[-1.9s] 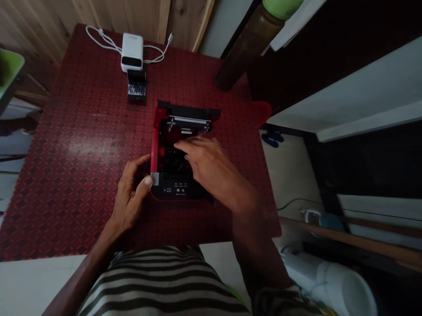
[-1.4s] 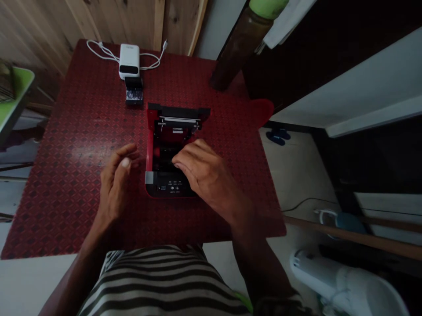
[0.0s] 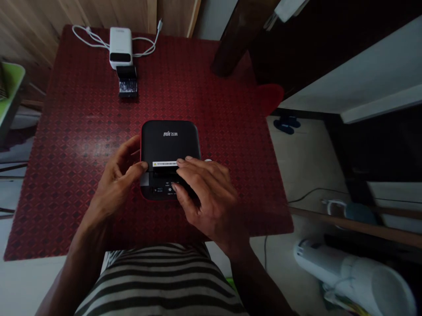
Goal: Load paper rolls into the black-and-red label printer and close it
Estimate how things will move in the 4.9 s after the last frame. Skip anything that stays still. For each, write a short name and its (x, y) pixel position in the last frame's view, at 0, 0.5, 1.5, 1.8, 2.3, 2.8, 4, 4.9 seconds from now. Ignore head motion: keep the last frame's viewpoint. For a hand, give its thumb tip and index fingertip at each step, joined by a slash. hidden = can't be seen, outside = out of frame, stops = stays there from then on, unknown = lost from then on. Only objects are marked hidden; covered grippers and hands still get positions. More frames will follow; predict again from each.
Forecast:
black paper roll with white end: hidden hidden (169, 156) (169, 156) (165, 156) (165, 156) (223, 115) (207, 127)
black paper roll with white end: (208, 162) (208, 162) (208, 162) (208, 162) (208, 162) (208, 162) (208, 162) (216, 170)
left hand: (150, 161)/(146, 138) (145, 169)/(143, 148) (147, 174)/(144, 151) (145, 174)/(144, 152) (142, 178)/(144, 152) (142, 178)/(143, 152) stops
right hand: (177, 180)/(168, 174) (195, 186)/(199, 167) (176, 194)/(192, 173) (189, 195)/(200, 168) (165, 144)/(156, 146) (166, 144)/(159, 143) (216, 117)/(224, 113) (216, 169)/(210, 158)

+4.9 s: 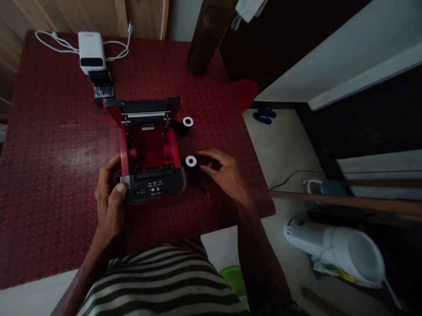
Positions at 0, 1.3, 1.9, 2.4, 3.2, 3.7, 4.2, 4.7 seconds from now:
black-and-red label printer: (150, 154) (152, 155) (152, 155) (151, 156) (151, 161) (152, 161) (152, 167) (152, 166)
black paper roll with white end: (191, 166) (142, 161) (140, 161) (141, 163) hidden hidden hidden hidden
left hand: (124, 180)/(125, 156) (123, 181)/(124, 156) (124, 181)/(125, 158) (99, 94)/(117, 110) (132, 164)/(126, 144) (124, 172)/(123, 152) (127, 182)/(124, 157) (126, 181)/(123, 157)
right hand: (200, 165)/(193, 156) (155, 146)/(149, 157) (151, 164)/(148, 177) (162, 169)/(152, 180) (161, 179)/(149, 167) (167, 190)/(179, 157) (156, 201)/(173, 164) (155, 204)/(175, 163)

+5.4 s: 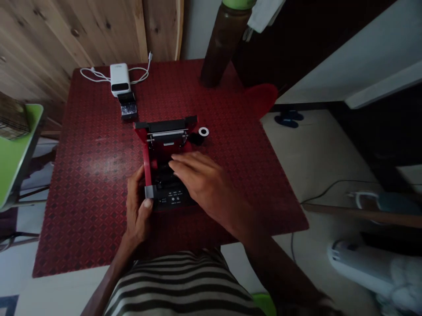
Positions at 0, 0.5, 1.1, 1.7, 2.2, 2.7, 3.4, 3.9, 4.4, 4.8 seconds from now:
black paper roll with white end: (202, 135) (202, 135) (202, 135) (202, 135) (212, 133) (178, 167) (170, 168) (167, 170) (168, 170) hidden
black paper roll with white end: (167, 171) (167, 166) (218, 173) (209, 179) stops
left hand: (148, 197)/(145, 166) (150, 196)/(145, 165) (150, 195)/(146, 165) (149, 196)/(143, 165) (150, 194)/(147, 165) (151, 196)/(147, 166) (152, 195)/(147, 166) (151, 195)/(146, 166) (118, 134)/(126, 118) (151, 160)/(139, 144)
right hand: (176, 168)/(164, 168) (166, 164)/(160, 165) (213, 178)/(213, 167) (234, 169)/(223, 159) (204, 139)/(208, 131) (184, 172)/(171, 165) (175, 163)/(164, 164) (179, 173)/(155, 179) (177, 180)/(167, 187) (178, 186)/(169, 188)

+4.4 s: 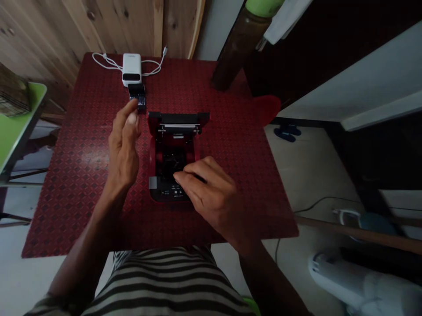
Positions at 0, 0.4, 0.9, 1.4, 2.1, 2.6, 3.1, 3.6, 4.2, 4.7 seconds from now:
black paper roll with white end: (173, 163) hidden hidden hidden hidden (174, 163) (172, 162) (171, 160) (240, 120) (209, 132)
left hand: (132, 118)/(137, 106) (158, 150)/(147, 134) (160, 164)/(155, 150) (150, 173)/(150, 157) (153, 177)/(150, 158) (153, 178)/(151, 158) (155, 194)/(152, 158) (157, 194)/(152, 159) (155, 191)/(150, 157) (155, 190)/(151, 157)
right hand: (183, 173)/(171, 179) (183, 179)/(173, 181) (182, 180)/(173, 178) (196, 189)/(204, 162) (183, 199)/(209, 168) (183, 201)/(209, 167) (173, 157)/(166, 161) (170, 152)/(160, 149) (226, 130)/(234, 110) (196, 135)/(205, 129)

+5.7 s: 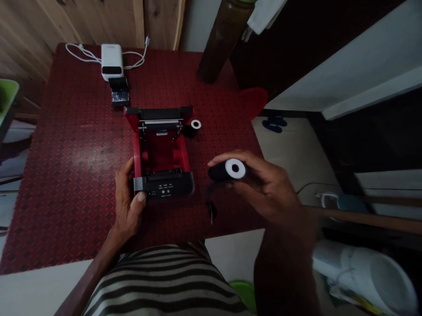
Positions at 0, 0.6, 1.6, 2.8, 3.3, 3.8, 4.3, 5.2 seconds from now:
black paper roll with white end: (229, 170) (161, 161) (160, 161) hidden hidden hidden (161, 163) (160, 158)
left hand: (141, 194)/(136, 158) (144, 193)/(135, 159) (103, 151)/(112, 125) (145, 166)/(141, 152) (139, 178)/(137, 161) (142, 177)/(138, 159) (138, 177)/(137, 159) (143, 190)/(137, 159)
right hand: (218, 180)/(209, 165) (163, 153)/(156, 162) (161, 164)/(161, 176) (168, 179)/(162, 179) (168, 204)/(188, 173) (172, 197)/(184, 173) (170, 198)/(180, 175) (158, 154)/(151, 159)

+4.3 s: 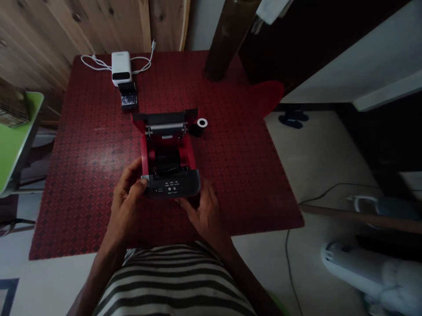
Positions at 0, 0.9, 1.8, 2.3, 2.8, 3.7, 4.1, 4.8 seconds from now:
black paper roll with white end: (200, 126) (200, 126) (200, 126) (200, 126) (216, 126) (167, 158) stops
black paper roll with white end: (167, 162) (165, 157) (210, 168) stops
left hand: (146, 175)/(146, 159) (151, 187)/(146, 159) stops
right hand: (177, 196)/(187, 173) (165, 153)/(158, 159) (204, 173)/(203, 163) (228, 153)/(223, 143) (205, 132)/(213, 123) (172, 153)/(164, 162) (171, 152)/(161, 158) (174, 166)/(164, 177)

